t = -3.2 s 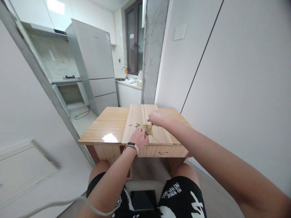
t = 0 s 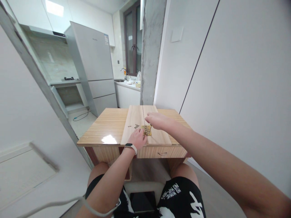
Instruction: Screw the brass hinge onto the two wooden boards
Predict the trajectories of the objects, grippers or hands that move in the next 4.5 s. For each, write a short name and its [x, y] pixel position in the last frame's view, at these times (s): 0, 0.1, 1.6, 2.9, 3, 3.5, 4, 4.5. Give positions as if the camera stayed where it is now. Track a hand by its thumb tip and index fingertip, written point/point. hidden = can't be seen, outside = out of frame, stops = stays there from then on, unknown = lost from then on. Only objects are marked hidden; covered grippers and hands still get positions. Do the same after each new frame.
yellow and black screwdriver: [151, 125] [152, 125] [173, 133] [175, 142] [172, 138] [159, 129] stops
pale wooden board: [155, 126] [155, 126] [155, 126] [155, 126] [155, 126] [155, 126] [155, 126] [151, 121]
left hand: [146, 135]/[145, 132] [146, 135]/[145, 130] [157, 132]/[159, 135] [136, 127]/[138, 126] [136, 129]/[138, 128] [137, 136]/[138, 132] [135, 138]/[134, 134] [134, 138]/[133, 135]
right hand: [152, 123]/[150, 124] [153, 122]/[151, 124] [174, 134]/[175, 133] [177, 145]/[176, 143] [175, 143]/[172, 139] [161, 132]/[161, 132] [159, 131]/[161, 128] [158, 133]/[158, 129]

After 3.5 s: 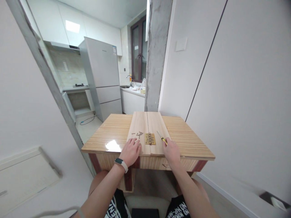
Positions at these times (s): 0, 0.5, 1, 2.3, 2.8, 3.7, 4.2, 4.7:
yellow and black screwdriver: [163, 139] [161, 138] [161, 139] [126, 136] [119, 135] [123, 137] stops
brass hinge: [151, 139] [151, 139] [151, 139] [117, 136] [110, 135] stops
pale wooden board: [139, 130] [139, 130] [138, 131] [110, 129] [104, 128] stops
pale wooden board: [157, 131] [157, 131] [155, 131] [127, 128] [122, 128] stops
pile of small dark screws: [140, 134] [140, 134] [140, 134] [109, 132] [102, 131] stops
left hand: [141, 146]/[142, 141] [138, 147]/[137, 143] [137, 147]/[136, 144] [102, 142]/[100, 136] [95, 142]/[94, 135] [148, 147]/[149, 144] [149, 150]/[150, 144] [123, 135]/[123, 133]
right hand: [165, 142]/[165, 142] [163, 140]/[165, 137] [162, 143]/[162, 138] [129, 139]/[131, 133] [121, 138]/[124, 133] [156, 139]/[157, 140] [159, 140]/[159, 142] [158, 140]/[158, 141]

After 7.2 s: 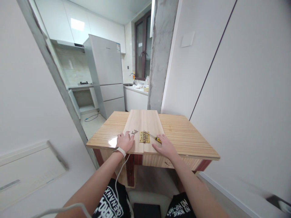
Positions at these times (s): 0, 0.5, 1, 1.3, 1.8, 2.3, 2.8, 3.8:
yellow and black screwdriver: [155, 137] [167, 140] [167, 138] [165, 133] [163, 131] stops
brass hinge: [145, 137] [155, 139] [155, 139] [155, 139] [155, 138] [154, 138] [153, 137] [157, 136]
pale wooden board: [135, 129] [142, 131] stops
pale wooden board: [153, 130] [159, 131] stops
pile of small dark screws: [135, 132] [144, 134] stops
left hand: [134, 137]/[130, 133] [145, 139]/[138, 133] [149, 140]/[144, 131] [149, 141]/[145, 132] [154, 143]/[154, 139] [153, 145]/[154, 144] [153, 145]/[154, 143] [152, 138]/[153, 138]
right hand: [154, 145]/[156, 137] [166, 147]/[167, 139] [169, 140]/[169, 140] [168, 136]/[168, 137] [158, 138]/[160, 131] [158, 146]/[153, 131] [159, 145]/[154, 132] [160, 138]/[159, 138]

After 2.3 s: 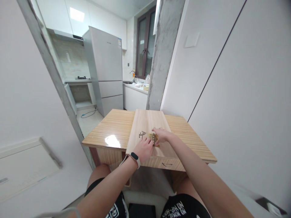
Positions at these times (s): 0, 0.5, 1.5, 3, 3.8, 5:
brass hinge: [153, 139] [153, 138] [157, 138] [162, 125] [161, 125] [163, 137]
left hand: [153, 147]/[153, 145] [152, 146]/[154, 144] [152, 139]/[153, 139] [159, 127]/[157, 125] [157, 127]/[156, 126] [154, 139]/[158, 141]
right hand: [157, 147]/[152, 131] [158, 146]/[153, 133] [160, 140]/[159, 140] [167, 127]/[164, 128] [165, 127]/[164, 129] [172, 140]/[165, 136]

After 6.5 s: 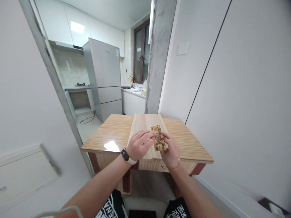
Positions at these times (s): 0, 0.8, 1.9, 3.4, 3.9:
brass hinge: [159, 138] [156, 135] [151, 143] stops
left hand: [153, 141]/[156, 142] [147, 136]/[150, 136] [147, 142]/[148, 141] [146, 147]/[148, 143] [146, 147]/[148, 143]
right hand: [161, 143]/[160, 138] [163, 138]/[160, 137] [155, 142]/[155, 143] [152, 149]/[150, 144] [152, 149]/[150, 144]

